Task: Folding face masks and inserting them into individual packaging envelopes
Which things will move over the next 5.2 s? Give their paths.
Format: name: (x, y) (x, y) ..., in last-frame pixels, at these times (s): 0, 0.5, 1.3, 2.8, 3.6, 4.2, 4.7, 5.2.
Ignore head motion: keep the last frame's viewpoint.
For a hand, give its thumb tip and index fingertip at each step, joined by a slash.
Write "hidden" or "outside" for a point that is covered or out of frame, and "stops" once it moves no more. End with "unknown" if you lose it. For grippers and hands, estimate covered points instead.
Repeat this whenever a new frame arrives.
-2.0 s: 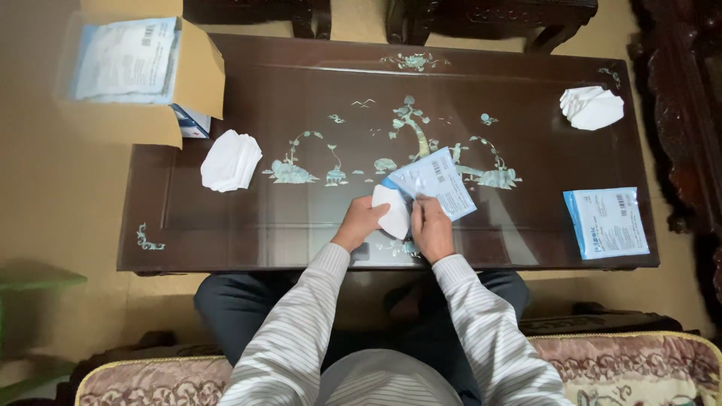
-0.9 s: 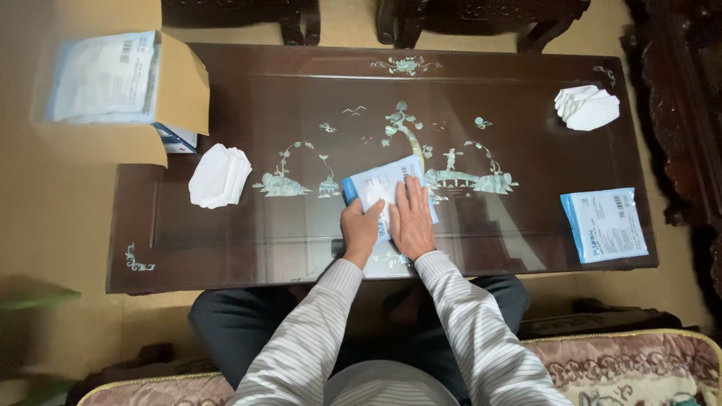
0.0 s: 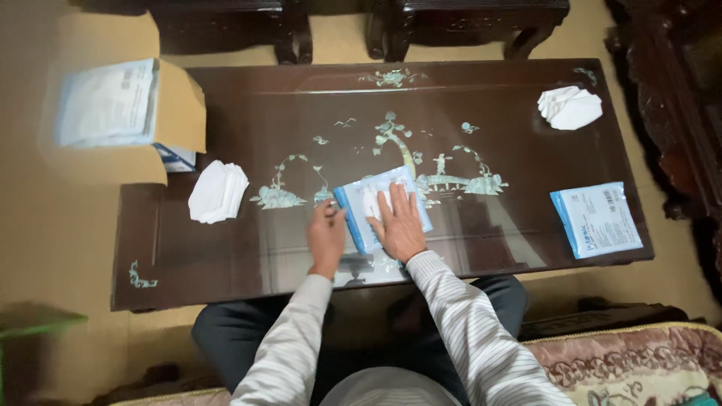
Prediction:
blue and white mask envelope: (381, 209) (439, 198) (467, 194) (467, 194) (467, 194) (466, 194) (415, 196) (390, 209)
white face mask: (209, 191) (209, 191) (213, 185) (352, 192) (345, 211) (349, 214) (376, 219) (363, 221)
left hand: (341, 210)/(328, 201) (339, 214)/(334, 206) (218, 202)/(193, 198) (348, 204)/(348, 206) (343, 204)/(342, 202) (346, 204)/(347, 205) (373, 208)/(375, 210) (361, 209)/(356, 210)
right hand: (369, 218)/(379, 192) (427, 208)/(428, 192) (454, 195)/(462, 178) (357, 205)/(359, 208) (363, 208)/(369, 199) (431, 202)/(448, 189) (393, 220)/(393, 215) (369, 226)/(372, 224)

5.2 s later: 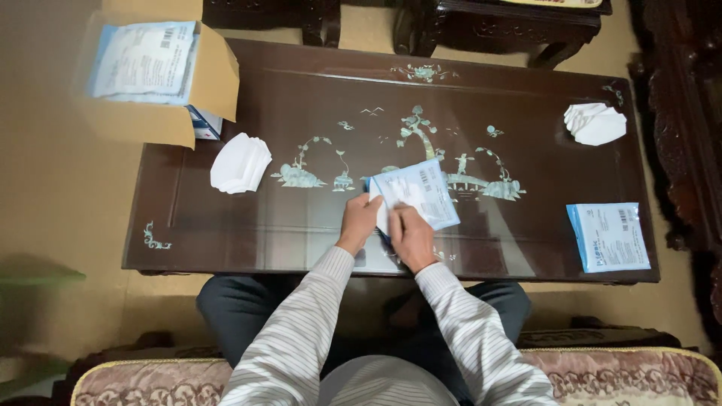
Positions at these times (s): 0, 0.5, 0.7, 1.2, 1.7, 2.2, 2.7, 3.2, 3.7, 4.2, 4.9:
blue and white mask envelope: (414, 198) (412, 198) (412, 198) (412, 198) (412, 200) (449, 194) (479, 192) stops
white face mask: (232, 162) (232, 162) (232, 162) (232, 162) (232, 162) (232, 162) (232, 162) (235, 158) (304, 162) (377, 186) (378, 179)
left hand: (381, 198)/(375, 198) (405, 195)/(398, 197) (406, 201)/(397, 201) (401, 199)/(394, 202) (393, 205)/(389, 215) (359, 199)/(354, 193) (306, 177)/(303, 173) (238, 177)/(214, 165) (289, 171)/(284, 165) (365, 186)/(362, 193) (376, 192)/(374, 192)
right hand: (390, 213)/(392, 213) (409, 202)/(419, 179) (409, 202)/(418, 178) (406, 204)/(414, 181) (401, 206)/(406, 183) (432, 198)/(441, 179) (462, 193)/(474, 177) (465, 193)/(475, 178) (464, 193)/(475, 179) (411, 186)/(411, 177) (386, 194)/(386, 195)

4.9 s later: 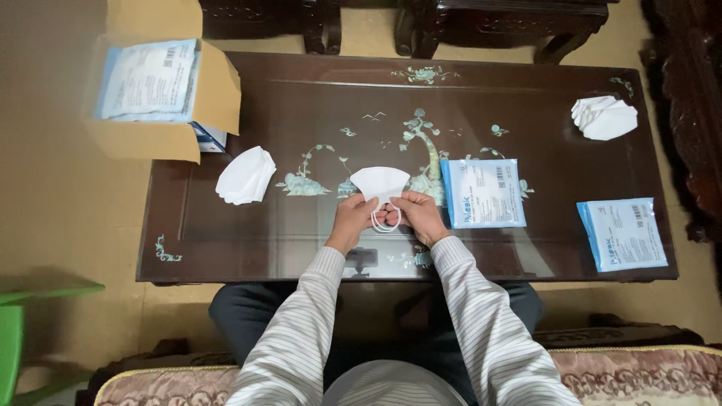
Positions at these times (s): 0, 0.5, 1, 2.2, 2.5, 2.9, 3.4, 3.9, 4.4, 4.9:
blue and white mask envelope: (483, 193) (483, 193) (483, 193) (415, 206) (415, 205) (416, 202) (415, 201) (416, 201) (419, 204) (493, 193)
white face mask: (380, 184) (379, 212) (377, 202) (379, 207) (381, 207) hidden hidden hidden hidden hidden
left hand: (378, 197)/(376, 197) (369, 195)/(369, 189) (379, 192)/(374, 193) (380, 202)/(378, 201) (389, 196)/(386, 197) (411, 201)/(396, 198) (399, 204)/(395, 202) (402, 199)/(386, 200) (369, 200)/(360, 193) (368, 203)/(365, 197)
right hand: (388, 199)/(388, 200) (390, 202)/(393, 195) (453, 185)/(461, 176) (391, 220)/(395, 217) (409, 209)/(419, 185) (411, 208)/(420, 184) (408, 209)/(416, 185) (406, 212)/(411, 188) (400, 214)/(410, 189) (480, 199)/(488, 180)

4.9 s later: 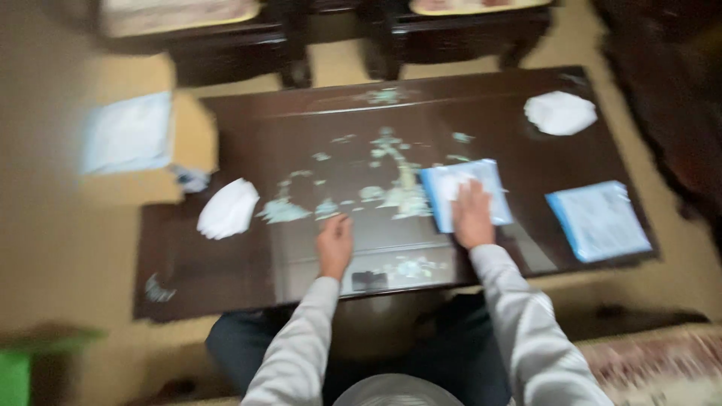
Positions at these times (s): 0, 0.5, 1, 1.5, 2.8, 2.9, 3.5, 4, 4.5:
blue and white mask envelope: (466, 196) (467, 195) (467, 195) (467, 195) (467, 195) (467, 195) (467, 195) (465, 195) (422, 201)
white face mask: (223, 209) (223, 209) (226, 205) (355, 217) (356, 202) (358, 208) (355, 216) (355, 218) (366, 222)
left hand: (347, 220)/(345, 216) (228, 205)/(215, 201) (229, 215)/(199, 199) (351, 219)/(342, 221) (359, 218)/(359, 218) (359, 220)/(358, 221) (332, 206)/(346, 205) (353, 211)/(351, 210) (365, 214)/(365, 211)
right hand: (455, 204)/(460, 185) (452, 199)/(462, 181) (453, 199)/(462, 182) (450, 203)/(468, 183) (364, 216)/(364, 218) (365, 218)/(365, 219) (373, 212)/(378, 206) (436, 199)/(448, 188) (402, 220)/(404, 217)

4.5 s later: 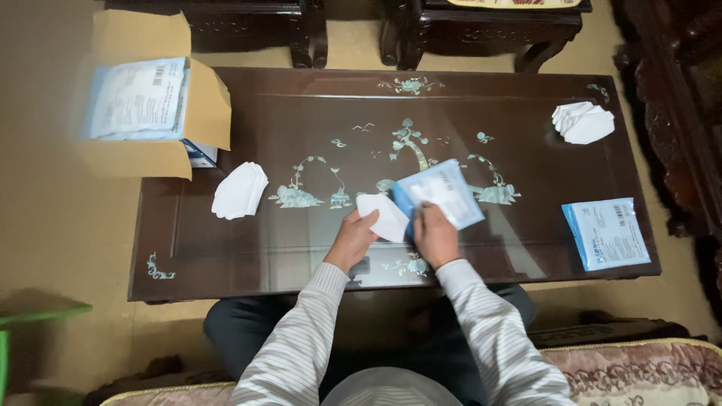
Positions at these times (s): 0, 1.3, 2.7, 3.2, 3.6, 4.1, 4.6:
blue and white mask envelope: (438, 200) (396, 212) (395, 213) (481, 201) stops
white face mask: (236, 189) (236, 189) (236, 189) (236, 189) (236, 189) (242, 188) (330, 205)
left hand: (382, 208)/(380, 204) (388, 210)/(382, 215) (352, 211)/(345, 205) (355, 212)/(350, 206) (251, 195)/(238, 188) (242, 206)/(216, 193) (326, 206)/(319, 202)
right hand: (416, 216)/(419, 213) (392, 216)/(403, 192) (383, 219)/(392, 195) (469, 205)/(479, 186) (470, 204)/(480, 185) (471, 202)/(480, 185) (448, 201)/(455, 187)

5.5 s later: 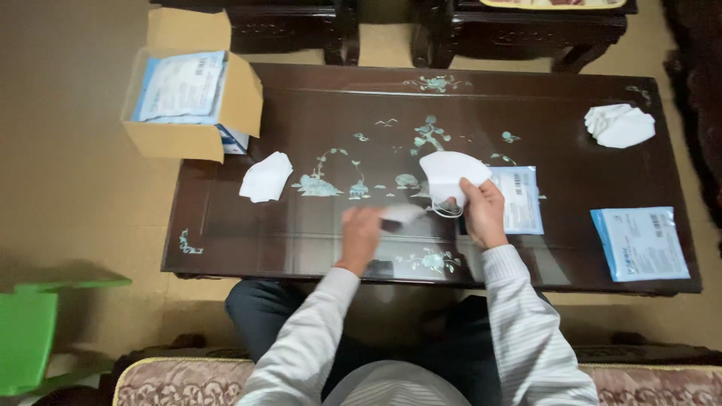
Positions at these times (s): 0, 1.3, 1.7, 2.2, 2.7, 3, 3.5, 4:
blue and white mask envelope: (503, 200) (503, 200) (503, 200) (503, 200) (468, 201) (435, 204) (413, 211) (414, 209)
white face mask: (453, 175) (393, 205) (389, 204) (391, 208) (404, 216) (399, 215) hidden hidden
white face mask: (400, 214) (267, 179) stops
left hand: (380, 217)/(383, 214) (388, 208)/(389, 207) (364, 190)/(383, 191) (389, 203)/(385, 201) (403, 208)/(402, 206) (400, 209)/(394, 210) (394, 205)/(391, 213) (409, 211)/(396, 213)
right hand: (461, 177)/(462, 176) (409, 208)/(402, 205) (407, 201)/(410, 198) (464, 204)/(477, 194) (445, 211)/(448, 212) (421, 215)/(423, 215) (415, 212)/(426, 190) (414, 214)/(422, 191)

